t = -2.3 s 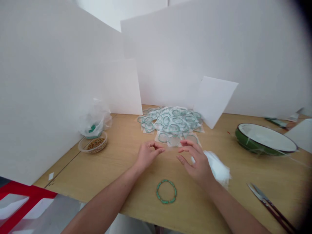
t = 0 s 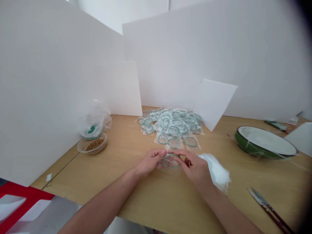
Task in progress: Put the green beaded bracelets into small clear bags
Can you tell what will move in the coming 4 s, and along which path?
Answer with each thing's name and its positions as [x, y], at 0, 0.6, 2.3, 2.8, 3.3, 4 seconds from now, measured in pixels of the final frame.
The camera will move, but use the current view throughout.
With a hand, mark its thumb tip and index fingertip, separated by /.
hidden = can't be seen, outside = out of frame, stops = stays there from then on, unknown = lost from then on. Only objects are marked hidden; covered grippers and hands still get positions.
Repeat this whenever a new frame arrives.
green beaded bracelet: [170, 161] [167, 159] [162, 151] [163, 160] [165, 202] [159, 147]
small clear plastic bag: [170, 162] [167, 160] [163, 152] [166, 159] [169, 198] [161, 151]
left hand: [167, 151]/[175, 158] [165, 149]/[167, 153] [155, 140]/[158, 145] [158, 145]/[163, 151] [157, 174]/[165, 184] [157, 140]/[157, 142]

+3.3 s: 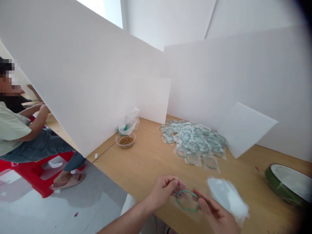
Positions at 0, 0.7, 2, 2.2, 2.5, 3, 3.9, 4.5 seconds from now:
green beaded bracelet: [188, 201] [182, 162] [180, 165] [181, 165] [183, 166] [181, 168] [180, 165] [179, 167]
small clear plastic bag: [188, 201] [182, 163] [180, 166] [181, 166] [183, 167] [181, 168] [180, 166] [178, 168]
left hand: [181, 180]/[184, 190] [180, 152]/[179, 153] [177, 155]/[176, 154] [177, 155]/[176, 155] [178, 157]/[177, 157] [177, 153]/[176, 157] [178, 152]/[179, 151] [182, 162]/[180, 158]

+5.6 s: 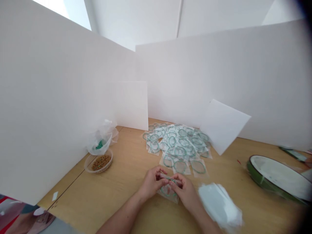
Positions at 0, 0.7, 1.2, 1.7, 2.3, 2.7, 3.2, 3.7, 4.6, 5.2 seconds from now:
green beaded bracelet: [169, 189] [167, 187] [182, 169] [182, 169] [182, 169] [182, 169] [182, 169] [182, 169] [181, 170] [164, 214]
small clear plastic bag: [169, 190] [167, 187] [182, 169] [182, 169] [182, 169] [182, 169] [182, 169] [182, 169] [181, 170] [165, 212]
stack of empty clear bags: [220, 205] [220, 205] [220, 205] [219, 207] [218, 209] [218, 209] [221, 211] [242, 220] [246, 223] [246, 223]
left hand: [170, 182]/[166, 175] [148, 185]/[150, 180] [150, 192]/[150, 186] [151, 194]/[152, 189] [142, 205]/[142, 197] [144, 219]/[143, 209] [145, 219]/[146, 213] [143, 221]/[146, 220] [144, 220]/[148, 215] [165, 233]/[172, 204]
right hand: [170, 181]/[171, 183] [172, 183]/[171, 188] outside/[188, 213] unknown

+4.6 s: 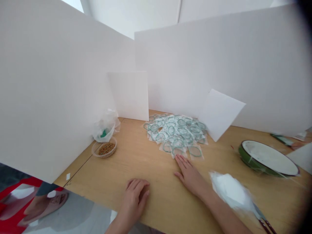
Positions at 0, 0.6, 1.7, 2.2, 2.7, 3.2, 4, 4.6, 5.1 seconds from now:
green beaded bracelet: [178, 153] [164, 186] hidden hidden hidden hidden hidden hidden hidden
small clear plastic bag: [178, 153] [165, 185] hidden hidden hidden hidden hidden hidden hidden
bagged green bracelet: hidden hidden hidden hidden [172, 142] [174, 160] [163, 166] hidden hidden
bagged green bracelet: hidden hidden hidden hidden hidden [171, 144] [171, 144] [161, 162] hidden
left hand: [147, 191]/[150, 187] [164, 200]/[170, 179] [166, 196]/[168, 175] [167, 196]/[166, 171] [168, 199]/[165, 166] [168, 195]/[166, 166] stops
right hand: [176, 172]/[175, 157] [180, 165]/[178, 153] [167, 161]/[164, 153] [162, 154]/[160, 147] [168, 169]/[161, 164] [172, 180]/[172, 166] [168, 166]/[162, 163] [164, 149]/[161, 150] [168, 169]/[165, 161]

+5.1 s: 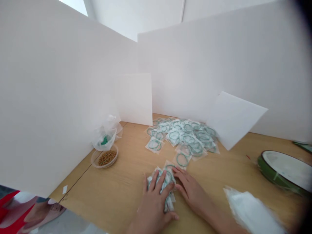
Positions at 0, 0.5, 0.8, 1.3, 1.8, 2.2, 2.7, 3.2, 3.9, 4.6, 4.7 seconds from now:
bagged green bracelet: [182, 159] [180, 162] [169, 177] hidden hidden hidden hidden hidden hidden hidden hidden
bagged green bracelet: hidden hidden [184, 151] [184, 151] [172, 169] hidden hidden hidden hidden hidden hidden
bagged green bracelet: hidden hidden hidden hidden hidden [196, 151] [196, 151] [196, 151] [181, 177] hidden hidden
left hand: [179, 218]/[175, 183] [177, 205]/[173, 180] [176, 205]/[175, 182] [177, 205]/[175, 177] [178, 205]/[174, 176] [175, 201]/[172, 175] [174, 201]/[174, 176] [175, 204]/[175, 178] [182, 213]/[178, 181] [183, 216]/[178, 182] [184, 216]/[178, 182]
right hand: [176, 185]/[172, 173] [181, 177]/[179, 169] [184, 166]/[179, 165] [180, 171]/[174, 169] [175, 181]/[171, 173] [181, 167]/[178, 160] [186, 165]/[181, 166] [182, 186]/[176, 177] [184, 188]/[179, 181] [177, 154]/[172, 153] [179, 155]/[174, 150]

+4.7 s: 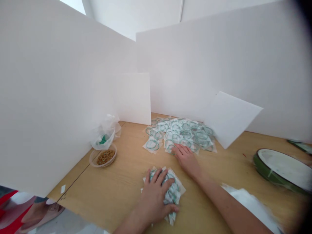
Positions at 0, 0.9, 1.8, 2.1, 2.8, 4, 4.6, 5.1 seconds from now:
bagged green bracelet: [170, 146] [168, 169] hidden hidden hidden hidden hidden hidden
bagged green bracelet: hidden hidden [193, 147] [194, 146] [181, 165] hidden hidden hidden
bagged green bracelet: hidden hidden hidden hidden [195, 152] [189, 158] hidden hidden
bagged green bracelet: hidden hidden hidden hidden hidden [199, 146] [194, 153] [175, 170]
left hand: [181, 213]/[176, 181] [179, 211]/[173, 176] [177, 209]/[175, 177] [175, 211]/[177, 179] [178, 211]/[177, 179] [178, 213]/[178, 180] [179, 215]/[178, 180] [178, 211]/[176, 175]
right hand: [177, 154]/[172, 150] [172, 152]/[171, 148] [182, 177]/[177, 170] [191, 155]/[188, 153] [193, 176]/[185, 171] [190, 171]/[188, 162] [194, 167]/[193, 159] [181, 181]/[174, 172]

